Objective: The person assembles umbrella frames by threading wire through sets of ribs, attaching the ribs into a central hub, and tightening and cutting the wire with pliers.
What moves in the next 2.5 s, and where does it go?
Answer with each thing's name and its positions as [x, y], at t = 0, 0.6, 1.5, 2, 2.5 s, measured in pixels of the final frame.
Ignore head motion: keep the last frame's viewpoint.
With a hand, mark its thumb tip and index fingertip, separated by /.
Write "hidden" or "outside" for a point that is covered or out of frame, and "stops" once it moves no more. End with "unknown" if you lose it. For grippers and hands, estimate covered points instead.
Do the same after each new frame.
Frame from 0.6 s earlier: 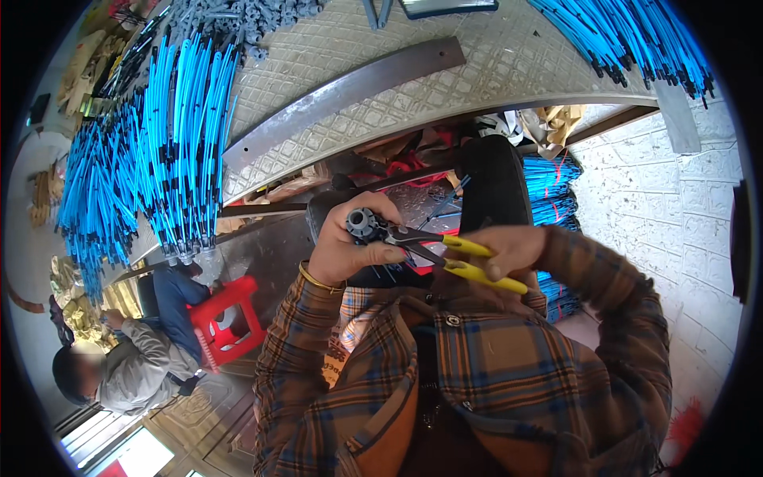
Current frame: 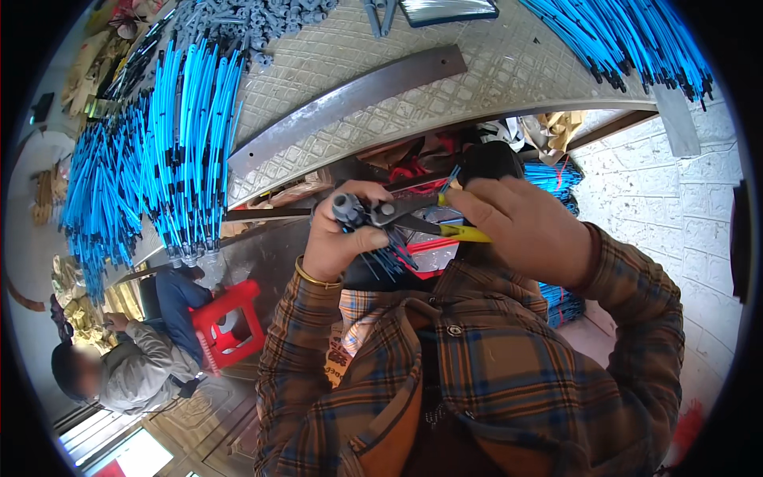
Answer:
yellow-handled pliers: [424, 217] [433, 231] [440, 265] [451, 248] [452, 245]
umbrella rib assembly with gray hub: [354, 213] [365, 217] [375, 228] [372, 234] [371, 237]
left hand: [388, 243]/[380, 194] [395, 251]/[393, 209] [397, 268]/[403, 211] [408, 274]/[417, 221] [411, 272]/[413, 226]
right hand: [475, 269]/[457, 243] [467, 269]/[449, 200] [475, 275]/[462, 301] [484, 252]/[476, 265] [482, 258]/[470, 265]

